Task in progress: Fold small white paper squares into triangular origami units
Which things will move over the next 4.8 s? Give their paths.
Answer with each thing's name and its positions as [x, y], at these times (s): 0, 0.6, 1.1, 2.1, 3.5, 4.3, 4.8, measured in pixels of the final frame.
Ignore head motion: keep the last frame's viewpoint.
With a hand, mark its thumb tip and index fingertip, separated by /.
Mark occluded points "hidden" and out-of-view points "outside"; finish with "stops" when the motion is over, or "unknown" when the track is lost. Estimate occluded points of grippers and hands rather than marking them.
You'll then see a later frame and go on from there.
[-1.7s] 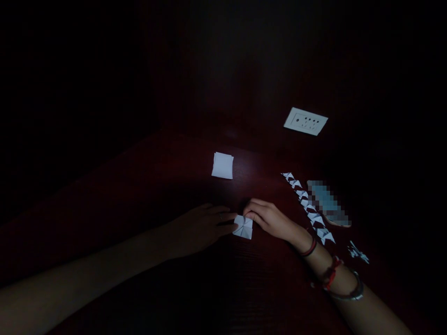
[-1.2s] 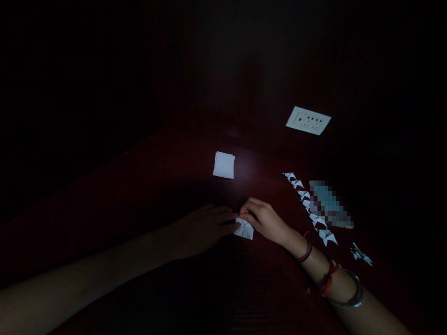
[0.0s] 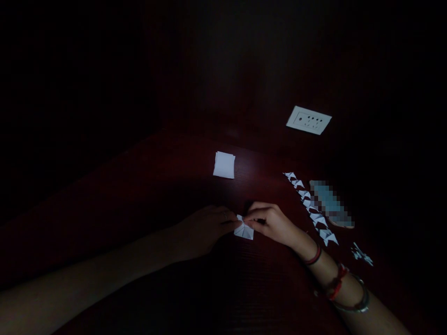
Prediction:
left hand: [222, 231]/[244, 225] [221, 231]/[244, 227] [221, 230]/[246, 229] [221, 230]/[246, 228] [221, 231]/[247, 227] [216, 228]/[242, 219] [238, 223]/[241, 212]
right hand: [248, 224]/[242, 225] [248, 224]/[241, 223] [244, 222]/[244, 220] [242, 215]/[246, 214] [243, 217]/[245, 214] [249, 227]/[247, 218] [248, 226]/[247, 222]

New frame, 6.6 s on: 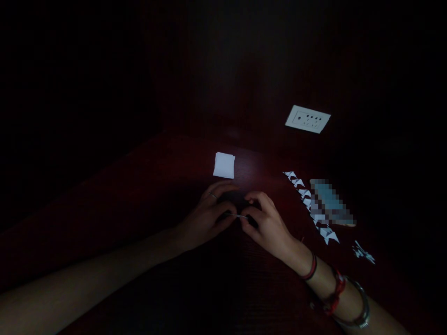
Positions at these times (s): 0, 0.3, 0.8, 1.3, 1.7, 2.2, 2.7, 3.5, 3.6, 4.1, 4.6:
left hand: [233, 214]/[237, 215] [232, 214]/[236, 214] [231, 212]/[233, 216] [228, 219]/[234, 221] [223, 229]/[233, 225] [222, 230]/[236, 226] [225, 224]/[236, 218] [225, 217]/[231, 215] [226, 227]/[232, 224] [224, 232]/[235, 227] [223, 232]/[236, 228]
right hand: [245, 219]/[242, 219] [247, 219]/[241, 218] [247, 221]/[242, 218] [246, 225]/[242, 227] [249, 234]/[242, 234] [251, 226]/[243, 222] [245, 219]/[240, 217] [244, 223]/[234, 220] [244, 227]/[234, 222] [243, 226]/[236, 224] [244, 220]/[242, 222]

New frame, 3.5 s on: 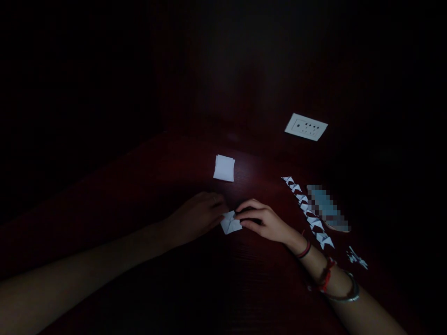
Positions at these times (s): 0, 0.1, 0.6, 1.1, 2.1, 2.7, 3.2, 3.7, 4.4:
left hand: [224, 218]/[230, 216] [225, 228]/[231, 226] [223, 233]/[234, 228] [222, 233]/[234, 229] [223, 234]/[237, 226] [223, 232]/[236, 231] [222, 233]/[235, 231] [222, 231]/[237, 226] [221, 232]/[237, 227]
right hand: [243, 225]/[234, 221] [243, 228]/[234, 224] [242, 227]/[235, 226] [243, 222]/[241, 224] [242, 215]/[240, 218] [242, 215]/[242, 218] [241, 215]/[241, 218] [244, 216]/[240, 217] [245, 226]/[236, 224]

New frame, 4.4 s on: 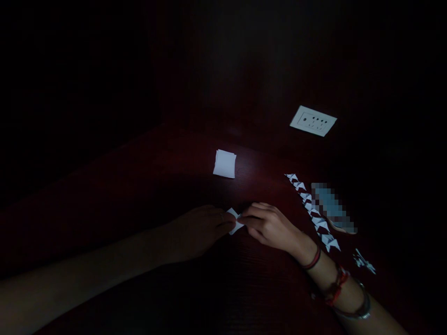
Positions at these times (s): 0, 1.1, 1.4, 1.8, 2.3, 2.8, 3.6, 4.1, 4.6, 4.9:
right hand: [247, 228]/[238, 225] [253, 224]/[242, 225] [251, 226]/[241, 224] [245, 226]/[245, 228] [246, 231]/[241, 233] [244, 233]/[238, 233] [246, 235]/[239, 235] [249, 235]/[238, 234] [248, 237]/[244, 236] [249, 236]/[242, 234]

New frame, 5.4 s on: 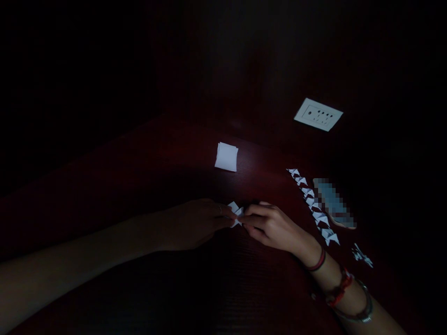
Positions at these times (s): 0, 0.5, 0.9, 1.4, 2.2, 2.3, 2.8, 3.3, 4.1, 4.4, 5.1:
left hand: [215, 227]/[238, 223] [215, 226]/[238, 224] [215, 225]/[238, 224] [215, 225]/[238, 224] [215, 226]/[239, 225] [215, 226]/[238, 226] [219, 227]/[238, 224] [217, 227]/[236, 225] [216, 225]/[238, 225] [215, 218]/[238, 222] [220, 224]/[235, 220]
right hand: [248, 228]/[239, 225] [250, 229]/[241, 229] [251, 229]/[243, 229] [250, 229]/[241, 228] [250, 228]/[239, 225] [250, 228]/[238, 225] [248, 228]/[235, 223] [250, 230]/[243, 232] [250, 230]/[241, 228] [255, 223]/[245, 217] [253, 218]/[246, 212]

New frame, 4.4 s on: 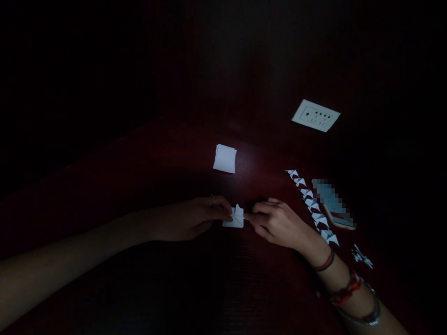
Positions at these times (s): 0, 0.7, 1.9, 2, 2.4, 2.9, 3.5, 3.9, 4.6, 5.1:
left hand: [213, 220]/[237, 223] [218, 226]/[234, 222] [221, 230]/[239, 222] [222, 229]/[240, 220] [223, 228]/[240, 219] [223, 226]/[238, 218] [224, 226]/[238, 216] [224, 226]/[239, 216] [225, 224]/[238, 213] [226, 224]/[240, 210]
right hand: [254, 225]/[244, 219] [253, 219]/[245, 214] [246, 220]/[243, 221] [247, 218]/[244, 221] [249, 216]/[248, 221] [248, 217]/[244, 220] [250, 213]/[246, 217] stops

